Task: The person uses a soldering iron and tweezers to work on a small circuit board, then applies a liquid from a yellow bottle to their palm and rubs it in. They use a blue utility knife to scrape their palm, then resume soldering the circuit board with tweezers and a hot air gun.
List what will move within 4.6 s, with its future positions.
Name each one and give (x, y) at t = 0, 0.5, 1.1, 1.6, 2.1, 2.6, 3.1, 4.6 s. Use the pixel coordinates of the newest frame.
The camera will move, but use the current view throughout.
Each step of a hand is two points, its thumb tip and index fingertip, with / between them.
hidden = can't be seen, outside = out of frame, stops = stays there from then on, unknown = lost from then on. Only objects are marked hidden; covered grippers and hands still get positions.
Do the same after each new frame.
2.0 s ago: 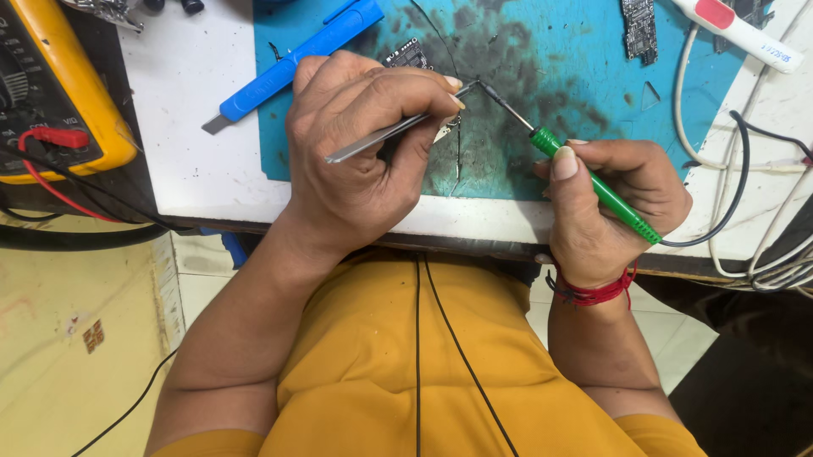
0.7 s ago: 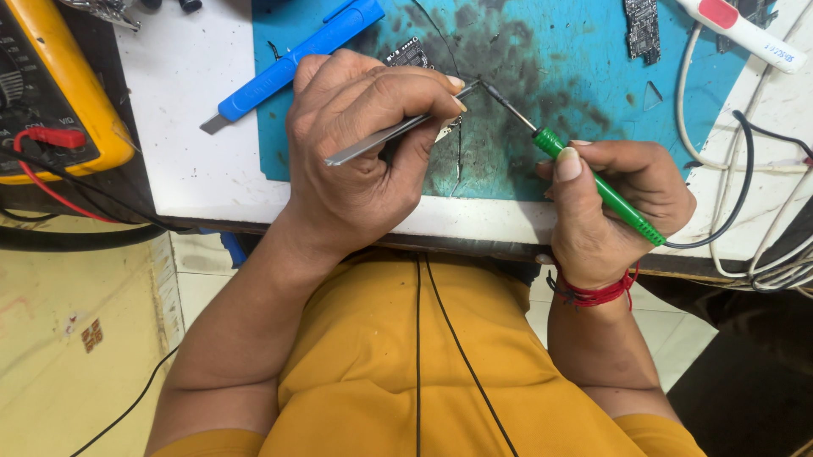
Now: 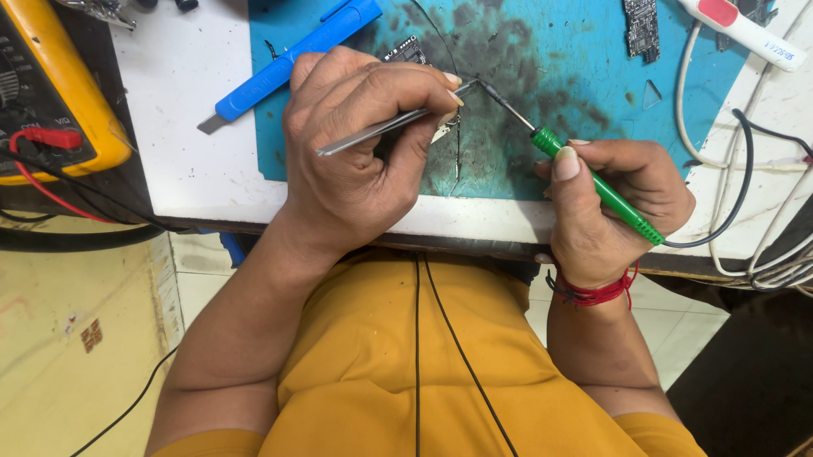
green-handled soldering iron: (572, 164) (571, 163) (572, 164) (573, 165) (574, 167) (574, 166) (591, 157) (589, 160)
right hand: (571, 149)/(582, 150) (569, 149)/(581, 150) (570, 148)/(582, 150) (571, 148)/(585, 152) (572, 149)/(585, 154) (574, 150)/(586, 154) (592, 157)/(606, 148) (567, 142)/(590, 136)

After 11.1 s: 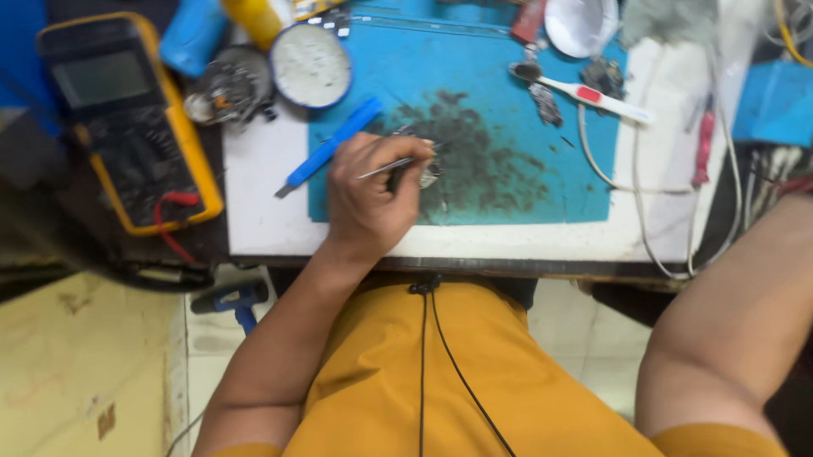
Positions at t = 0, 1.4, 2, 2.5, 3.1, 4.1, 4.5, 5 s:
blue utility knife: (329, 147) (484, 44) (460, 126) (459, 123) (463, 122) (506, 131) stops
right hand: (787, 49)/(790, 37) (488, 64)/(468, 44) (462, 138)/(460, 128) (463, 135)/(453, 121) (466, 136)/(458, 121) (463, 136)/(459, 132) stops

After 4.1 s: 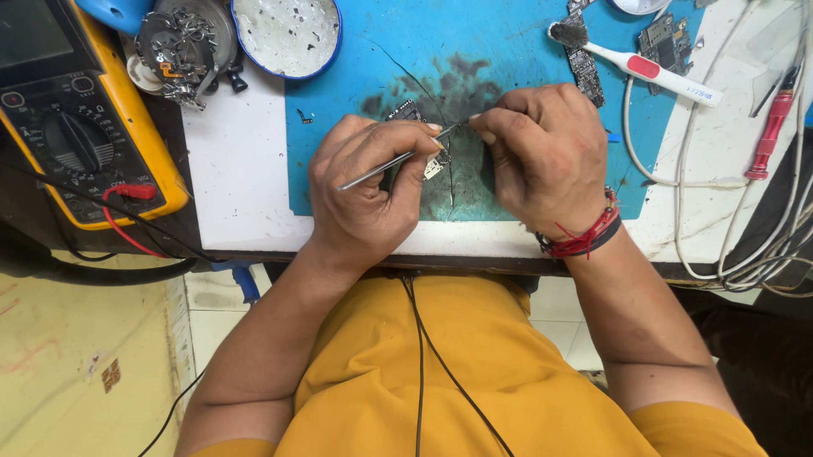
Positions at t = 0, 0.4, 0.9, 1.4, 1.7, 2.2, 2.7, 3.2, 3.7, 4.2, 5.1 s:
metal tweezers: (396, 160) (396, 161) (395, 160) (394, 157) (392, 156) (391, 155) (394, 158) (394, 159) (395, 160) (395, 160) (438, 210)
left hand: (429, 147)/(429, 147) (429, 147)/(429, 148) (430, 147)/(431, 148) (429, 147)/(428, 145) (428, 144)/(428, 145) (427, 145)/(426, 145) (427, 146)/(427, 147) (427, 147)/(428, 148) (427, 147)/(428, 148) (428, 149)/(429, 150) (469, 211)/(451, 170)
right hand: (487, 128)/(483, 125) (487, 128)/(484, 125) (486, 129)/(485, 124) (491, 131)/(481, 125) (490, 131)/(481, 125) (492, 128)/(484, 124) (489, 132)/(480, 128) (491, 133)/(479, 127) (493, 130)/(484, 124) (490, 123)/(490, 121) (441, 188)/(470, 156)

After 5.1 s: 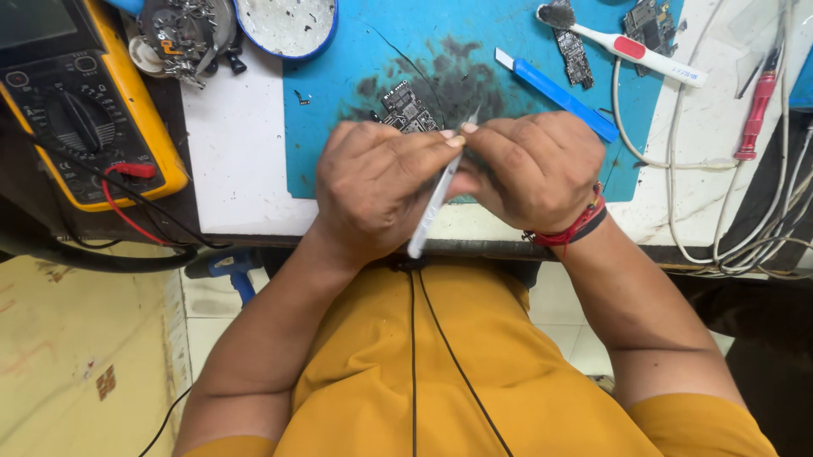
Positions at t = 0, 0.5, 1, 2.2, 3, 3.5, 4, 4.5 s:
metal tweezers: (443, 185) (642, 14) (606, 16) (566, 179) (475, 213) (410, 124) stops
blue utility knife: (556, 95) (556, 95) (556, 95) (556, 95) (556, 95) (537, 74) (535, 74) (530, 84)
left hand: (474, 186)/(456, 142) (444, 149)/(433, 137) (444, 144)/(433, 132) (436, 155)/(450, 134) (450, 180)/(471, 156) (462, 139)/(461, 121) stops
right hand: (445, 165)/(474, 131) outside outside (531, 164)/(542, 154) (507, 171)/(528, 146) (552, 99)/(547, 72) (550, 102)/(545, 80) (536, 100)/(542, 84)

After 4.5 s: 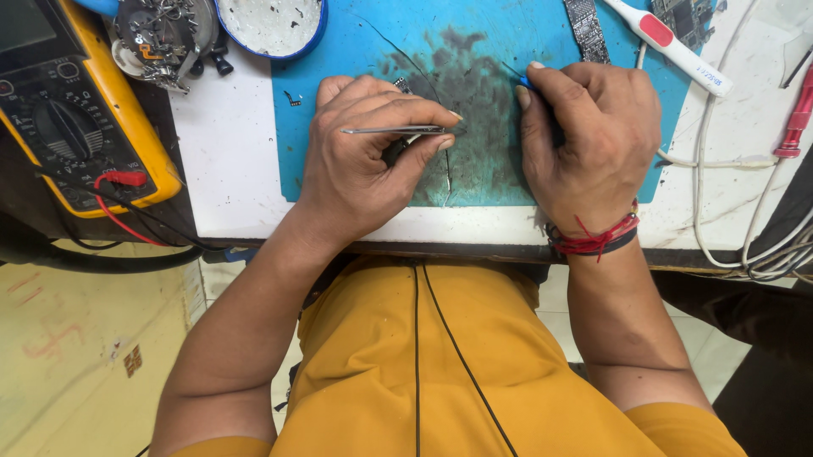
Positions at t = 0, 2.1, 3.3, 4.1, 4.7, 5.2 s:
metal tweezers: (399, 129) (403, 140) stops
blue utility knife: (525, 81) (504, 99) (477, 129) stops
right hand: (535, 96)/(539, 79) (513, 108)/(514, 96) (495, 135)/(480, 124) stops

